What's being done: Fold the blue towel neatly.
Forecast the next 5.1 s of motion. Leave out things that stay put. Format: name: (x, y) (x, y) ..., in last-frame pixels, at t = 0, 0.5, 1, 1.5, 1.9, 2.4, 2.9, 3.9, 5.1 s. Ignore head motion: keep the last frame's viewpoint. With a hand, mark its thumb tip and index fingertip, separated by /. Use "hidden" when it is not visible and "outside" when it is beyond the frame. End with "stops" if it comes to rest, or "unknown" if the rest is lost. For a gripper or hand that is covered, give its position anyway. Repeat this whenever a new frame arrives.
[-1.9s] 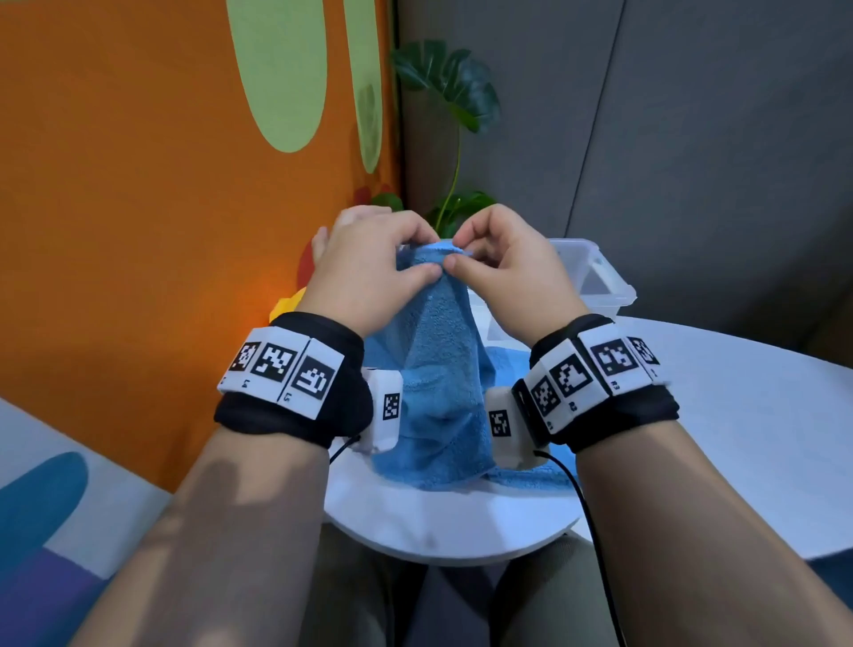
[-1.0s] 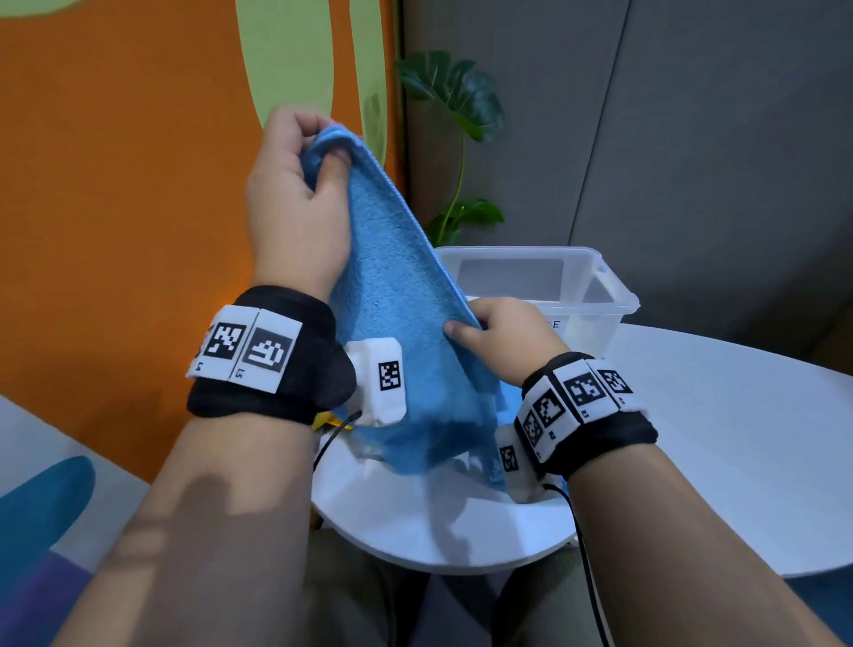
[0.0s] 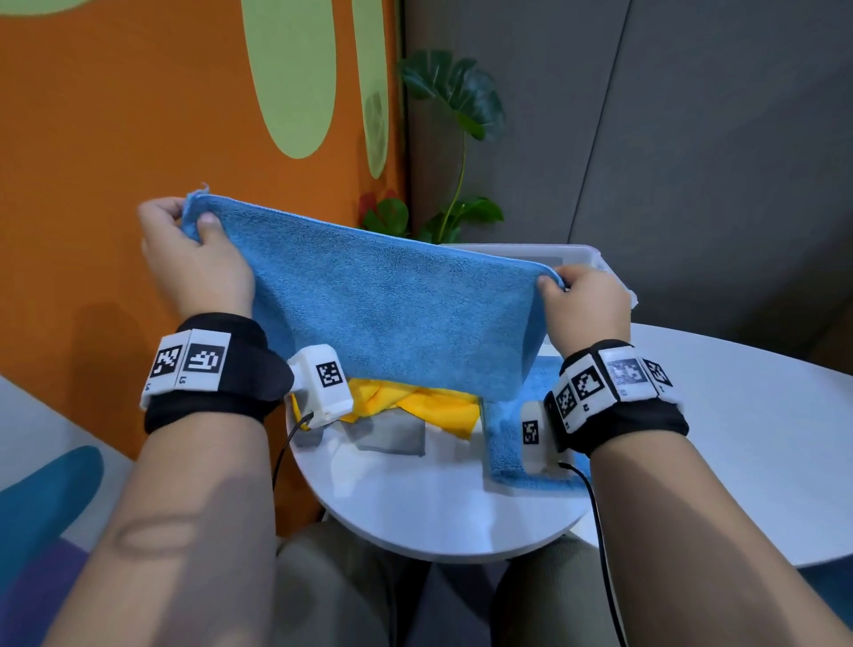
blue microfiber towel: (393, 304) (397, 306) (403, 293) (416, 340) (434, 369) (448, 366) (453, 362) (493, 348) (502, 400)
left hand: (198, 216)/(187, 207) (207, 229)/(198, 220) (212, 236)/(203, 231) (254, 271)/(247, 268) (380, 277)/(373, 280) (439, 285)/(440, 302) (426, 320)/(427, 293) (440, 286)/(444, 282) (469, 375)/(469, 378)
right hand: (549, 274)/(542, 296) (561, 274)/(576, 256) (581, 240)/(584, 244) (578, 272)/(576, 269) (491, 284)/(492, 295) (452, 283)/(439, 302) (474, 304)/(442, 291) (579, 338)/(580, 313) (564, 317)/(599, 281)

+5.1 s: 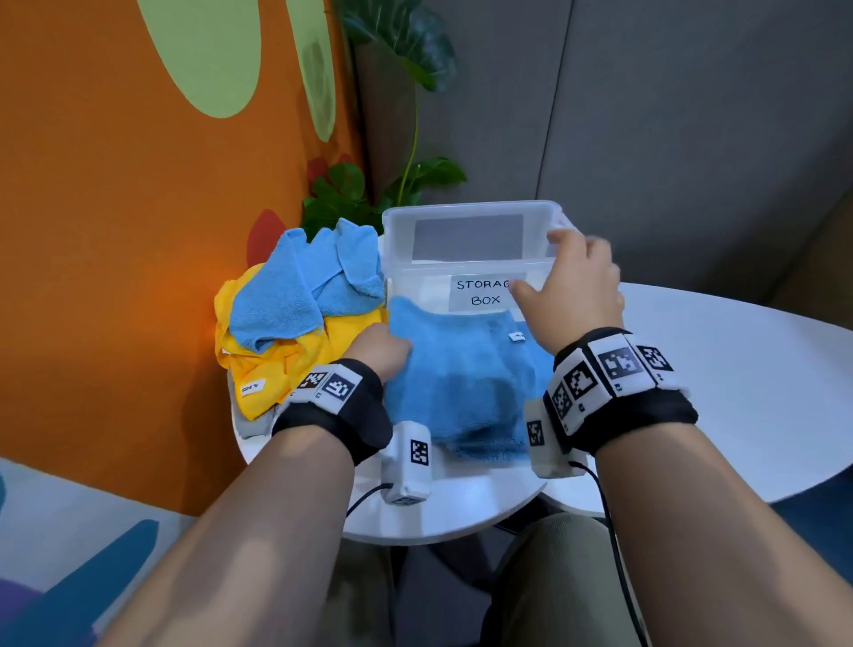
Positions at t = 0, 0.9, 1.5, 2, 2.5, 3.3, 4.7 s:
blue microfiber towel: (460, 371) (489, 355) (510, 371) (512, 372) (503, 381) (487, 386) (488, 367)
left hand: (422, 347)/(424, 351) (446, 353)/(441, 336) (469, 379)/(454, 371) (458, 375)/(460, 330) (446, 373)/(435, 383) (425, 365)/(416, 344) (467, 313)/(455, 329)
right hand: (517, 277)/(553, 235) (547, 324)/(555, 337) (587, 368)/(586, 375) (564, 369)/(584, 385) (573, 349)/(583, 373) (539, 358)/(550, 365) (511, 328)/(515, 337)

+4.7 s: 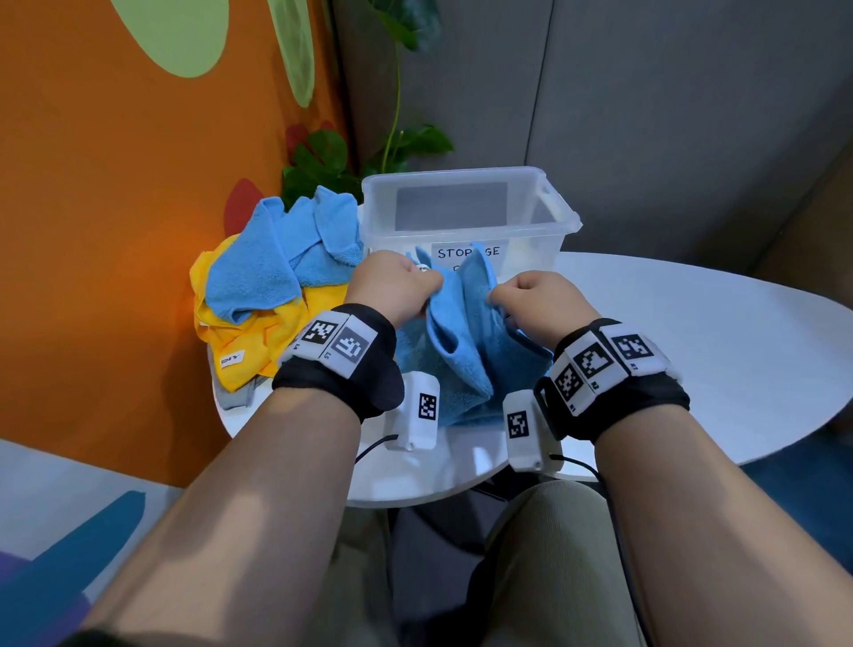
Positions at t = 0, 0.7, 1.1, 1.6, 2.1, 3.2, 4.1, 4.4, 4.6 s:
blue microfiber towel: (467, 334) (469, 326) (473, 327) (469, 332) (472, 332) (437, 321) (457, 328) stops
left hand: (445, 279)/(432, 296) (444, 270)/(431, 290) (468, 259)/(444, 288) (450, 279)/(480, 279) (443, 302)/(492, 281) (413, 240)/(404, 210) (436, 226)/(410, 214) (431, 242)/(420, 215) (418, 237)/(413, 218)
right hand: (489, 294)/(493, 303) (488, 283)/(487, 290) (470, 278)/(473, 288) (481, 298)/(488, 284) (461, 282)/(498, 278) (484, 272)/(485, 249) (444, 238)/(441, 244) (448, 254)/(453, 253) (475, 244)/(470, 246)

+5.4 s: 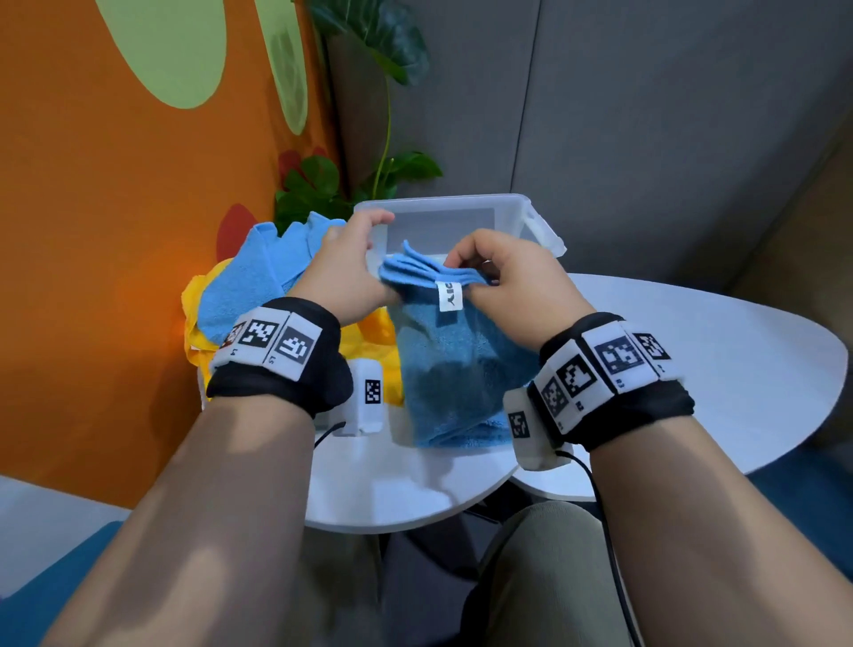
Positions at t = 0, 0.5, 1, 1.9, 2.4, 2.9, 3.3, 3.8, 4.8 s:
blue microfiber towel: (453, 347) (429, 323) (473, 375) (495, 366) (490, 365) (481, 368) (459, 367) (481, 346) (481, 346)
left hand: (414, 292)/(400, 219) (412, 259)/(404, 256) (426, 313)/(416, 299) (444, 377)/(437, 358) (434, 364)/(441, 316) (438, 424)/(446, 349) (395, 320)/(395, 302) (274, 325)/(269, 304) (281, 263)/(298, 259)
right hand: (471, 286)/(448, 272) (479, 277)/(487, 295) (531, 359)/(536, 362) (560, 358)/(564, 346) (550, 338)/(556, 313) (467, 399)/(521, 342) (428, 344)/(474, 326) (351, 318)/(369, 297) (313, 273)/(302, 224)

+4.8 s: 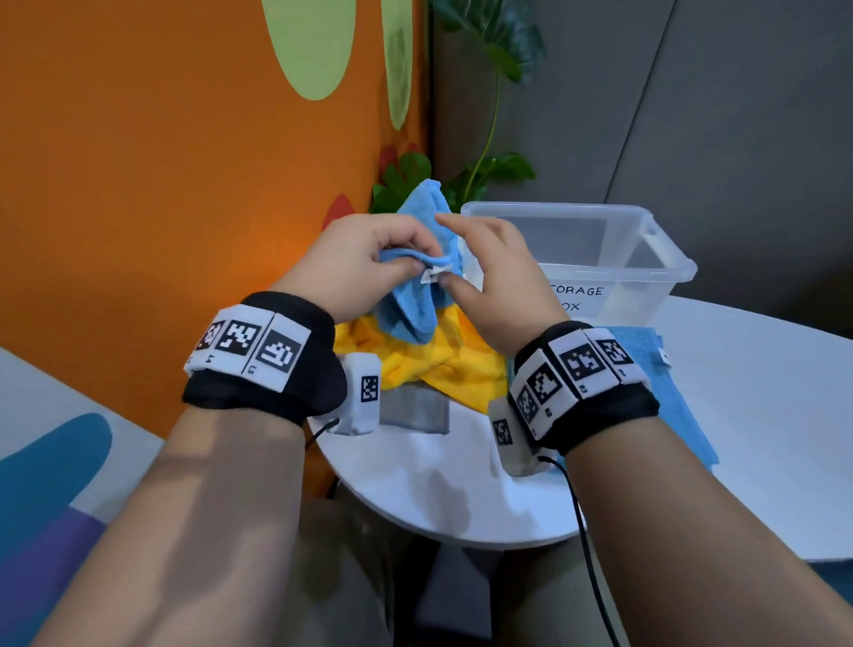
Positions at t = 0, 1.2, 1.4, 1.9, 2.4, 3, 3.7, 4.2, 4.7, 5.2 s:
blue microfiber towel: (418, 267) (388, 303) (398, 266) (415, 314) (453, 350) (457, 355) (449, 296) (457, 280) (455, 320) (430, 306)
left hand: (418, 263)/(436, 260) (183, 139)/(208, 127) (129, 73)/(141, 51) (246, 189)/(249, 189) (426, 269)/(422, 247) (429, 259)/(441, 221) (380, 209)/(367, 209) (363, 91)/(346, 77) (465, 237)/(449, 181) (421, 162)/(443, 162)
right hand: (442, 275)/(437, 224) (600, 203)/(585, 211) (668, 137)/(648, 124) (600, 163)/(596, 203) (463, 262)/(483, 269) (444, 264)/(445, 259) (567, 178)/(554, 167) (626, 129)/(619, 106) (490, 197)/(487, 189) (470, 248)/(490, 242)

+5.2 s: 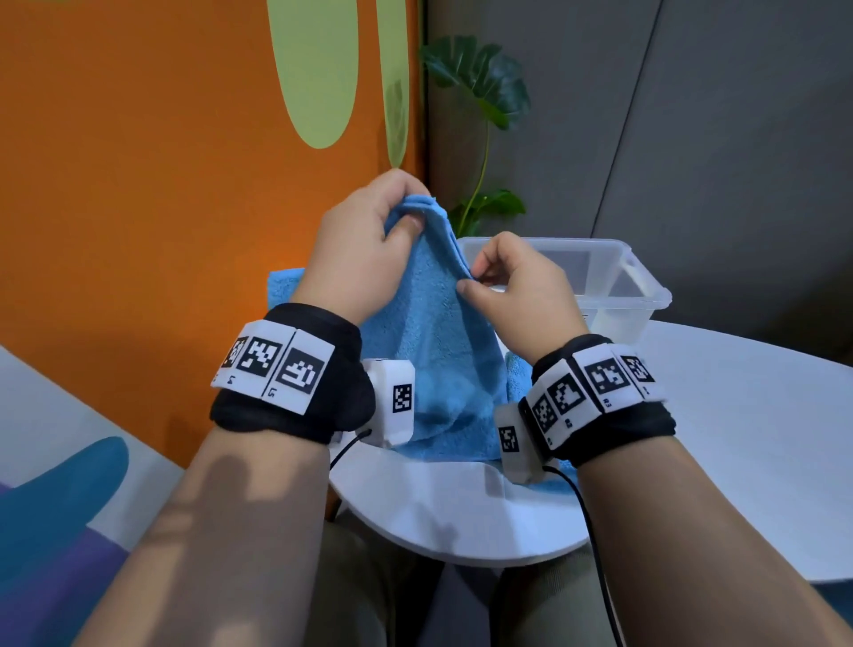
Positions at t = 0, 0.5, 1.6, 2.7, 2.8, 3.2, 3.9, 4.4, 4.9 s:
blue microfiber towel: (426, 334) (403, 294) (411, 299) (453, 341) (461, 359) (482, 363) (490, 360) (517, 349) (535, 344)
left hand: (417, 210)/(435, 211) (349, 124)/(368, 111) (245, 215)/(254, 223) (311, 281)/(318, 281) (332, 282)/(341, 284) (477, 284)/(468, 302) (471, 303)/(504, 297) (454, 348)/(447, 345) (481, 272)/(471, 277)
right hand: (461, 282)/(479, 277) (456, 328)/(467, 338) (584, 268)/(588, 254) (627, 276)/(629, 278) (613, 276)/(611, 280) (498, 290)/(505, 299) (500, 307)/(486, 281) (561, 298)/(537, 272) (641, 294)/(620, 281)

